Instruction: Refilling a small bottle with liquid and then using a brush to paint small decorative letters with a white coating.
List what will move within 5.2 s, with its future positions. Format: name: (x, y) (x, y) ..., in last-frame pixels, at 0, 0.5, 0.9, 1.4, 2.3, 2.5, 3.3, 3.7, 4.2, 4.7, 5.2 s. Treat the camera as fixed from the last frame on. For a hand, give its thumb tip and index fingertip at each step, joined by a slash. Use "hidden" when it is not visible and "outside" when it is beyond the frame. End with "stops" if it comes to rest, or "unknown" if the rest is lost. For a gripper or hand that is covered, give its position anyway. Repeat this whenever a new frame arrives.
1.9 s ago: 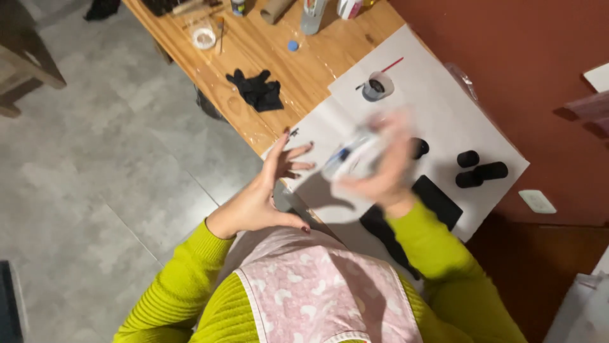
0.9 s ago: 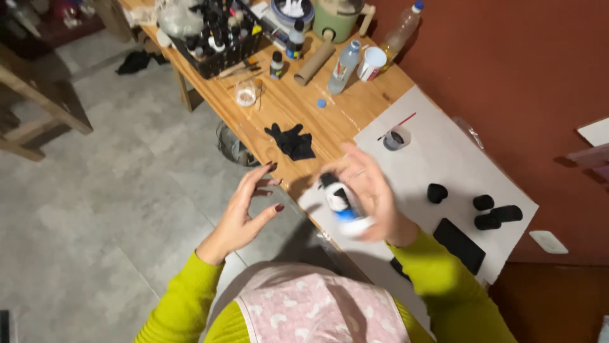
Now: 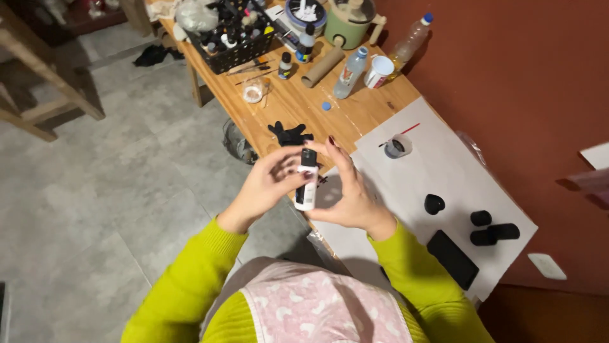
small white paint bottle: (306, 187) (307, 142) (267, 88) (260, 68) (268, 86) (263, 76) (256, 74) (256, 80) (256, 79) (266, 95) (278, 92)
black bottle cap: (308, 157) (303, 115) (266, 64) (245, 31) hidden hidden (234, 81) (238, 86) (241, 83) (244, 80) (247, 78)
left hand: (297, 175)/(301, 153) (299, 120)/(312, 103) (265, 74)/(273, 62) (239, 35)/(253, 25) (253, 49)/(241, 61) (247, 52)/(238, 65) (233, 66)/(233, 82) (238, 72)/(239, 85) (242, 74)/(241, 86) (242, 74)/(241, 86) (244, 62)/(248, 77)
right hand: (304, 204)/(332, 134) (319, 136)/(299, 139) (275, 89)/(263, 88) (263, 69)/(257, 64) (261, 87)/(267, 81) (255, 79)/(262, 74) (250, 79)/(256, 70) (253, 85)/(258, 79) (252, 86)/(255, 80) (277, 88)/(279, 89) (289, 90)/(280, 94)

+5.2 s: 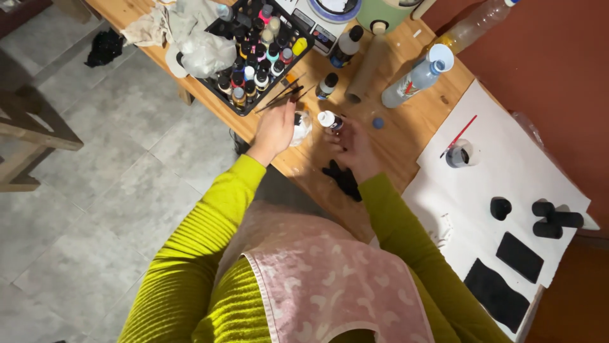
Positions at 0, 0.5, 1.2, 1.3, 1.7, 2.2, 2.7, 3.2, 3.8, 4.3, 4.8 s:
small white paint bottle: (330, 121) (326, 118) (330, 158) (321, 171) (325, 175) (311, 182) (75, 167) outside outside outside outside
black bottle cap: (297, 119) (306, 126) (321, 139) (310, 152) (311, 160) (301, 172) (24, 163) outside outside outside outside
left hand: (293, 103)/(295, 115) (299, 93)/(299, 111) (320, 141)/(325, 130) (316, 156)/(328, 135) (317, 163)/(321, 150) (301, 185)/(304, 165) (49, 173)/(24, 147) outside outside outside outside
right hand: (344, 117)/(332, 123) (342, 120)/(335, 111) (334, 171)/(331, 170) (334, 173)/(325, 176) (338, 180)/(325, 174) (316, 184)/(302, 181) (94, 139)/(80, 163) outside outside outside unknown

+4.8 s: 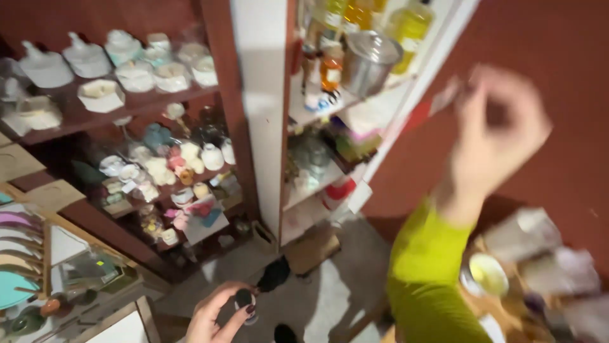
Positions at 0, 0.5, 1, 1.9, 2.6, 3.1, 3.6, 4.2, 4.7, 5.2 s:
small white paint bottle: (248, 310) outside outside outside hidden outside outside outside outside outside
black bottle cap: (244, 298) outside outside outside hidden outside outside outside outside outside
red-handled paintbrush with pale bristles: (423, 110) outside hidden hidden outside outside outside outside outside hidden
left hand: (249, 307)/(248, 292) outside outside outside unknown
right hand: (460, 87)/(458, 92) outside unknown

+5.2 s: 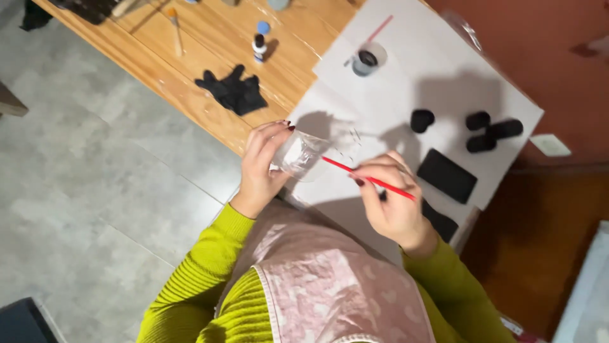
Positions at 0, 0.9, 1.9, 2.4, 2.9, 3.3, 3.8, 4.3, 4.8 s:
clear plastic cup for white paint: (300, 155) (323, 167) (284, 170) stops
red-handled paintbrush with pale bristles: (362, 176) (431, 167) (382, 166) (382, 166) (380, 168) stops
left hand: (296, 162)/(289, 131) (329, 177)/(309, 147) (297, 183)/(278, 157) stops
right hand: (366, 175)/(361, 171) (438, 168)/(432, 168) (384, 167)/(380, 162) (382, 167)/(379, 162) (381, 170)/(377, 166) (379, 172)/(375, 168) (379, 173)/(375, 169) stops

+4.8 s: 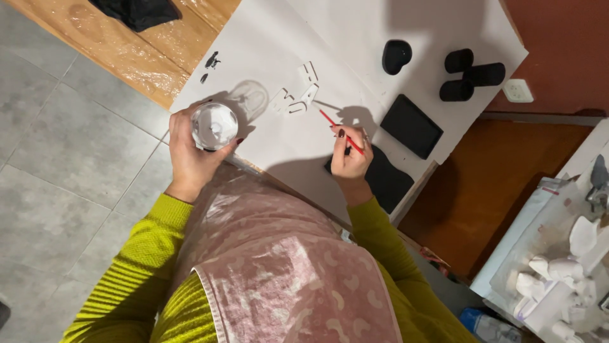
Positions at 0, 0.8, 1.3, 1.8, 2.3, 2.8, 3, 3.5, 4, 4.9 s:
clear plastic cup for white paint: (215, 127) (216, 123) (218, 122) (218, 123) (217, 123) (217, 122) (217, 121) (234, 85) stops
red-handled paintbrush with pale bristles: (340, 129) (344, 121) (343, 120) (343, 121) (340, 122) (338, 120) (343, 122) (366, 119) (379, 130) (355, 69)
left hand: (236, 141)/(205, 107) (236, 138)/(207, 103) (237, 137)/(208, 103) (239, 138)/(208, 103) (237, 139)/(206, 104) (237, 139)/(208, 104) (237, 137)/(206, 101) (248, 115)/(195, 75) (323, 112)/(306, 93) (263, 151)/(272, 143)
right hand: (342, 133)/(337, 129) (346, 125)/(343, 120) (347, 125)/(343, 120) (347, 124)/(342, 118) (343, 126)/(339, 120) (342, 126)/(336, 122) (345, 127)/(341, 124) (367, 133)/(364, 116) (382, 146)/(378, 130) (311, 108)/(333, 85)

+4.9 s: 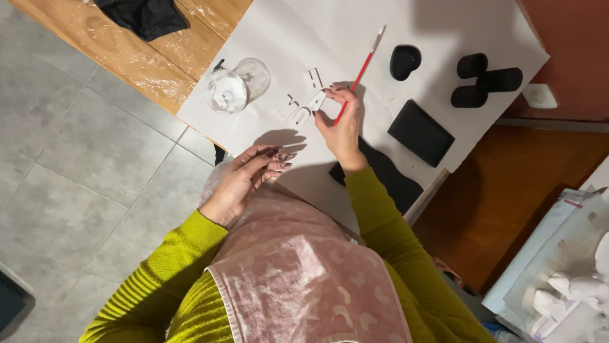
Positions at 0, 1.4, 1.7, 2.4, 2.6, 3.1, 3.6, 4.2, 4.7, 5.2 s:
red-handled paintbrush with pale bristles: (360, 75) (435, 124) (437, 138) (463, 301) (420, 322) (355, 307) (344, 318) outside (400, 311) (371, 342)
small white letter A: (317, 100) (345, 159) (331, 161) (305, 177) (297, 181) (243, 157) (230, 169) (245, 196) (259, 215) (266, 212)
left hand: (266, 157)/(275, 149) (328, 182)/(322, 172) (318, 174)/(302, 156) (292, 182)/(269, 178) (282, 184)/(254, 187) (241, 164)/(194, 173) (230, 175)/(177, 182) (242, 195)/(191, 204) (252, 214)/(203, 224) (261, 211)/(214, 222)
right hand: (316, 114)/(338, 91) (341, 180)/(411, 141) (387, 185)/(425, 147) (439, 279)/(446, 262) (386, 288)/(388, 271) (328, 268)/(324, 259) (314, 277)/(317, 272) (321, 318)/(332, 308) (367, 300)/(385, 265) (352, 293)/(360, 278)

